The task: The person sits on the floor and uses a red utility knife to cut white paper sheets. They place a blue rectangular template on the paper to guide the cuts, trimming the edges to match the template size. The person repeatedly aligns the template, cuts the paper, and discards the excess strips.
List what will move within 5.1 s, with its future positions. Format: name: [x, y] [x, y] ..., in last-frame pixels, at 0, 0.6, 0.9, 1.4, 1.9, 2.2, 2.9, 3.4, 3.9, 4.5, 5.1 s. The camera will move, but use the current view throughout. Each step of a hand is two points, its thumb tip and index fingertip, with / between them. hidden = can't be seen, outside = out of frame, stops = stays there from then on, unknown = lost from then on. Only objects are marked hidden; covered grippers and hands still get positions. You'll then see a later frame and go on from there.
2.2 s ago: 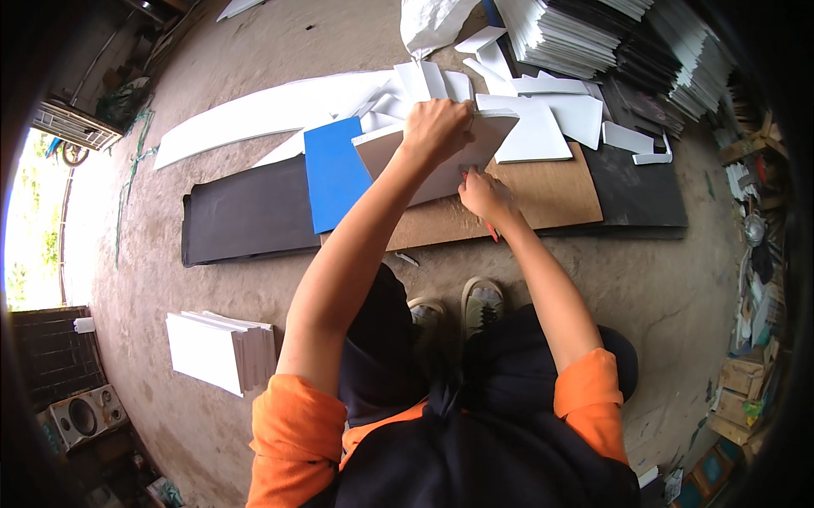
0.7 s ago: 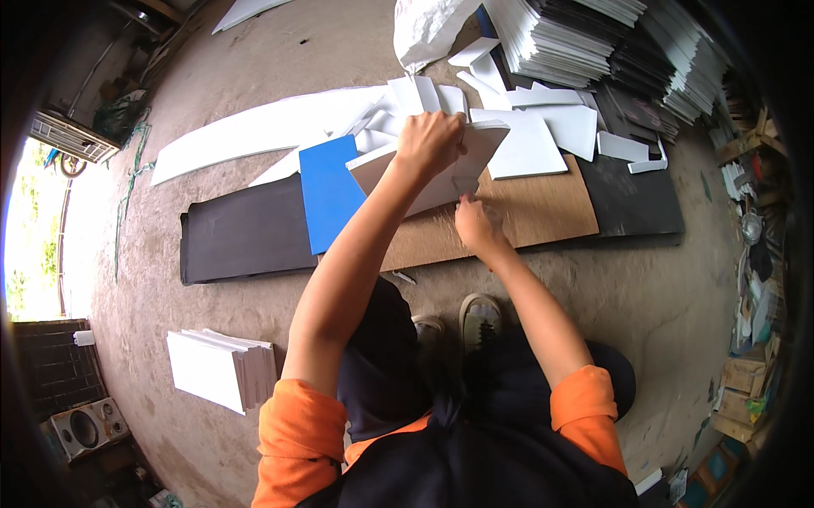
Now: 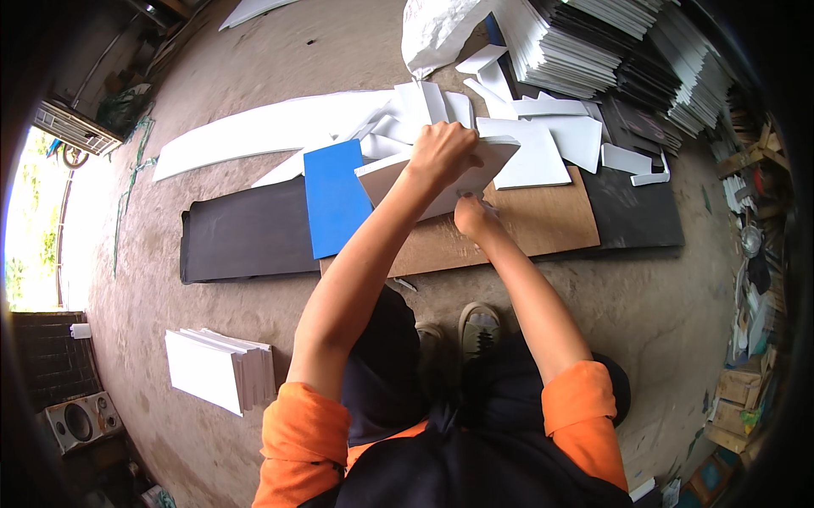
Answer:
white rectangular foam panel: [415, 178] [424, 177] [421, 183] [425, 183] [424, 180] [424, 181] [424, 181] [415, 184] [387, 162] [335, 163] [205, 349]
red utility knife: [463, 196] [469, 209] [473, 218] [474, 211] [466, 219] [465, 220] [467, 224] [471, 234] [491, 223] [492, 230] [492, 230]
left hand: [484, 164]/[465, 151] [486, 159]/[470, 141] [485, 156]/[470, 138] [489, 166]/[475, 148] [489, 166]/[474, 146] [486, 162]/[472, 140] [485, 159]/[471, 140] [477, 142]/[457, 115] [361, 106]/[346, 103] [274, 162]/[271, 159] [229, 392]/[221, 381]
right hand: [469, 207]/[472, 204] [468, 214]/[474, 206] [472, 227]/[479, 225] [471, 220]/[475, 213] [465, 224]/[471, 219] [462, 224]/[468, 222] [465, 233]/[471, 227] [467, 248]/[478, 243] [491, 232]/[500, 219] [436, 169]/[447, 162] [240, 337]/[237, 314]

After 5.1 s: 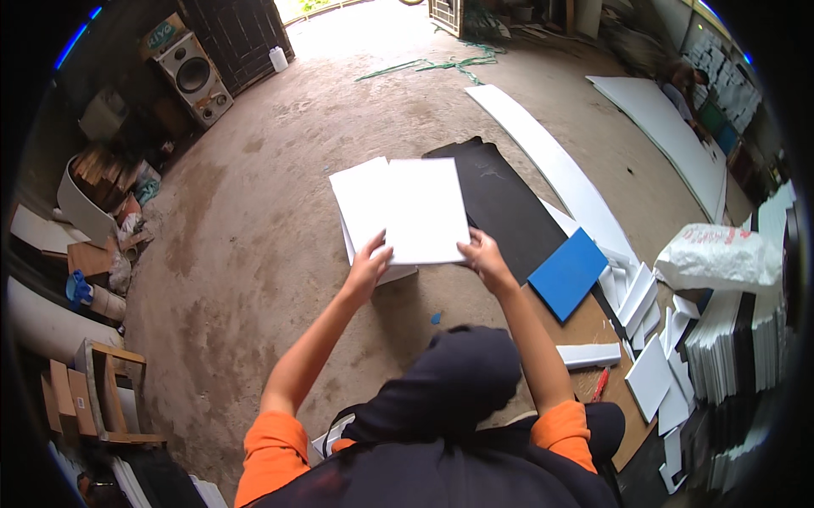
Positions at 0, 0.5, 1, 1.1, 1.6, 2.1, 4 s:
white rectangular foam panel: [425, 211] [371, 206] stops
white foam offcut strip: [588, 354] [588, 354] [588, 354] [588, 354] [588, 354] [588, 355] [642, 332]
left hand: [390, 248]/[383, 234] [364, 251]/[350, 239] [431, 239]/[418, 207] [475, 243]/[472, 207] [545, 321]/[561, 301] [562, 370]/[586, 340] [624, 359]/[619, 359]
right hand: [457, 243]/[463, 231] [414, 227]/[419, 210] [500, 244]/[497, 232] [552, 257]/[550, 245] [616, 400]/[623, 393] [582, 395]/[604, 387] [608, 383]/[593, 399]

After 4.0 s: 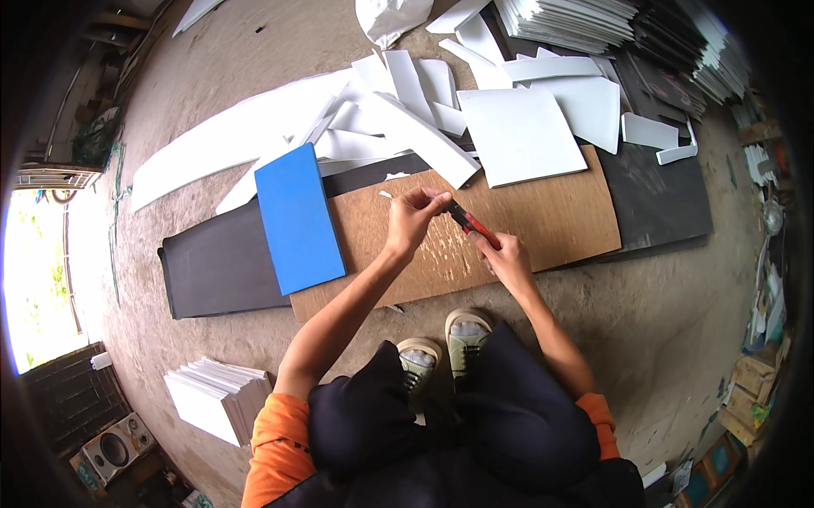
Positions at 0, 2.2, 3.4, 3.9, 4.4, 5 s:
white foam offcut strip: [426, 140] [378, 131] outside stops
long white foam sheet: [261, 123] [285, 110] [527, 31] [531, 24] outside [554, 36]
left hand: [449, 197]/[447, 199] [340, 112]/[338, 113] [543, 71]/[526, 78] [603, 100]/[539, 83] [369, 54]/[378, 57] [473, 46]/[467, 44]
right hand: [472, 237]/[486, 258] [439, 46]/[476, 22] unknown

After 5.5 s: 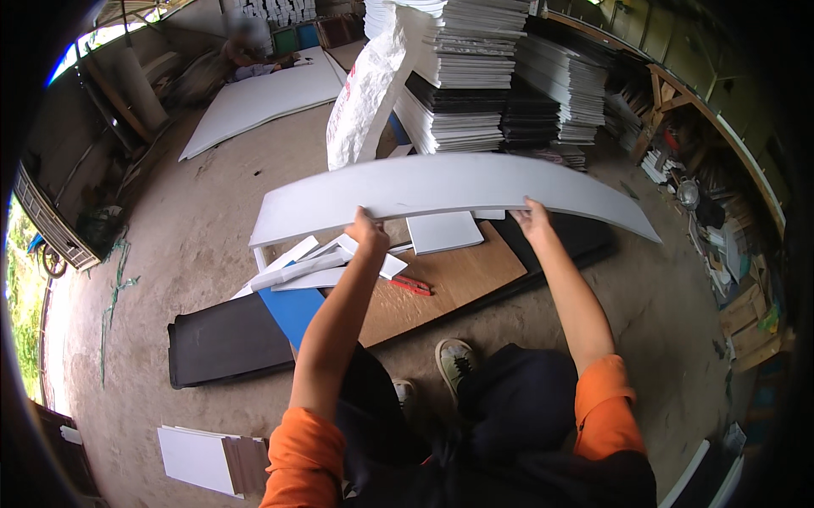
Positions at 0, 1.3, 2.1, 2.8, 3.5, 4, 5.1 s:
red utility knife: [412, 284] [412, 284] [412, 284] hidden hidden [400, 276] [454, 234]
white foam offcut strip: [382, 262] [382, 262] [382, 262] [382, 262] [366, 243] [359, 242] [359, 242]
long white foam sheet: [458, 183] [492, 233] [504, 251] [504, 255] [487, 259] [488, 265] [494, 266]
left hand: [362, 203]/[354, 207] [325, 244]/[329, 250] [382, 261]/[375, 267] [398, 303]/[393, 306] [403, 292]/[403, 263] [374, 269]/[370, 256] [414, 290]/[408, 296]
right hand: [523, 195]/[526, 193] [535, 239]/[563, 221] [515, 278]/[539, 280] [477, 262]/[482, 245] [421, 272]/[418, 261] [404, 287]/[403, 269] [482, 216]/[480, 213]

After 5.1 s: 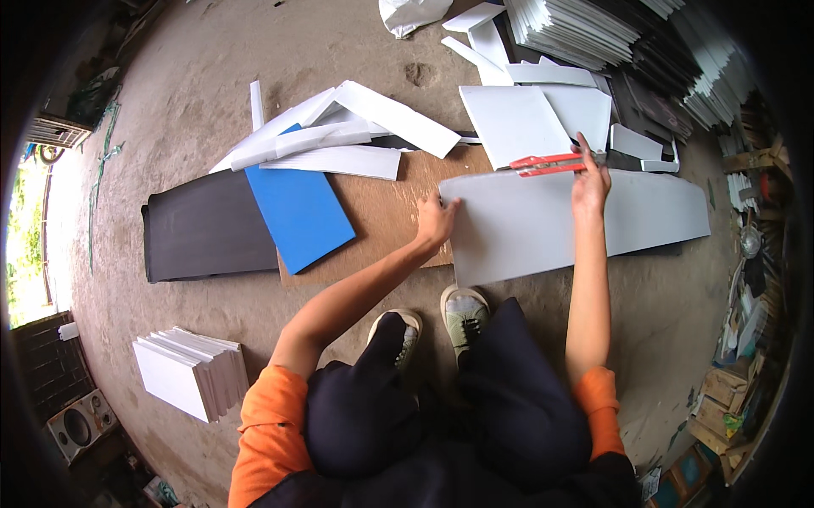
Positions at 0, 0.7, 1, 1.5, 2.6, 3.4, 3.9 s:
red utility knife: [549, 163] [538, 180] stops
long white foam sheet: [572, 218] [521, 198] [543, 196] stops
blue rectangular template: [300, 210] [300, 210] [300, 210] [277, 194] [449, 200] [432, 205] [425, 207]
left hand: [458, 200]/[445, 201] [360, 188]/[337, 172] [301, 217]/[267, 211] [255, 208]/[263, 219] [354, 215]/[338, 199] [356, 219]/[343, 193] [358, 229]/[349, 203]
right hand: [589, 150]/[586, 142] [518, 176]/[550, 168] [435, 199]/[456, 162] [385, 226]/[388, 180] [517, 196]/[542, 169] [500, 206]/[528, 175] [493, 206]/[521, 171]

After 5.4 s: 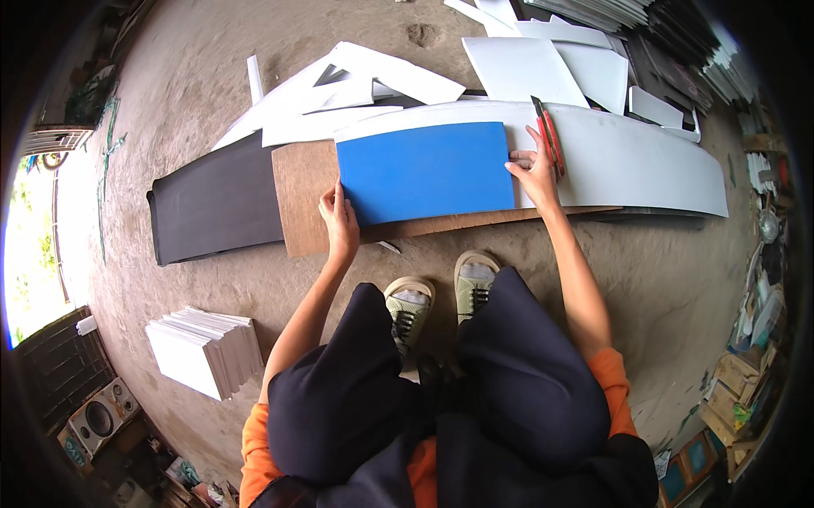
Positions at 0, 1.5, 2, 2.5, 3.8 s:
red utility knife: [549, 137] [549, 137] [549, 137] [549, 137] [508, 133]
left hand: [346, 202]/[339, 179] [356, 195]/[341, 176] [390, 194]/[373, 158] [492, 187]/[487, 144] [487, 203]/[491, 146]
right hand: [508, 165]/[528, 130] [509, 164]/[523, 128] [507, 165]/[521, 128] [505, 169]/[518, 142] [505, 146]/[514, 144]

